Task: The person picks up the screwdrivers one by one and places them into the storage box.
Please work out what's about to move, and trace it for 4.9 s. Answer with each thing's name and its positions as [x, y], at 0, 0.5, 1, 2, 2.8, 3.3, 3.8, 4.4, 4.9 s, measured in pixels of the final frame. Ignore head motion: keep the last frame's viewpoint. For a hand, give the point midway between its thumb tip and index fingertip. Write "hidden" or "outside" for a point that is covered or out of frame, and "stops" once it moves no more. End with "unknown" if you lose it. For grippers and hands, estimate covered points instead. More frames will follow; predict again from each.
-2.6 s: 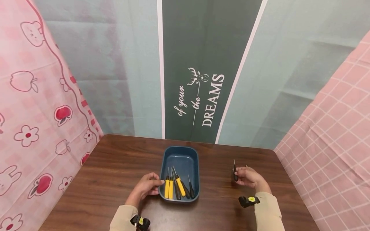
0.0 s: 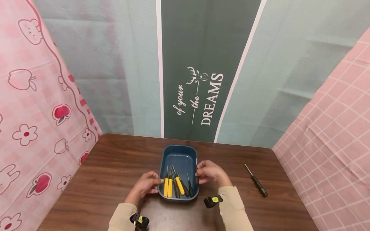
small black screwdriver: [197, 173] [188, 173] [186, 177] hidden [185, 177] stops
right hand: [200, 174] [192, 175] [190, 178] [181, 180] [197, 178] [207, 180] [218, 179] [229, 181] [237, 181]

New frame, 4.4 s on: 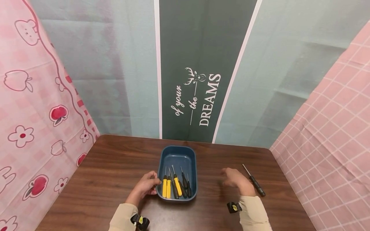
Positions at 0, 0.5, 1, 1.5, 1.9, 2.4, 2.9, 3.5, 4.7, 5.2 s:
large black screwdriver: [254, 181] [254, 181] [254, 181] [254, 181] [254, 181] [254, 181] [255, 181] [255, 181] [245, 181] [238, 179]
right hand: [227, 181] [236, 181] [244, 182] [250, 183] [255, 182] [261, 181] [263, 182] [259, 184] [250, 186] [243, 183]

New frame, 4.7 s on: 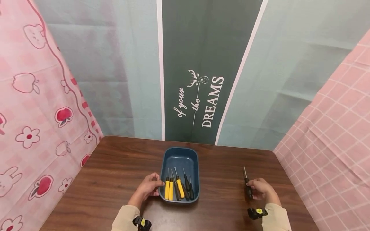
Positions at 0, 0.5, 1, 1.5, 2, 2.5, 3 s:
large black screwdriver: [247, 184] [241, 182] [233, 182] [224, 181] [213, 178] [203, 175] hidden
right hand: [253, 189] [246, 186] [238, 186] [229, 185] [217, 181] [207, 179] unknown

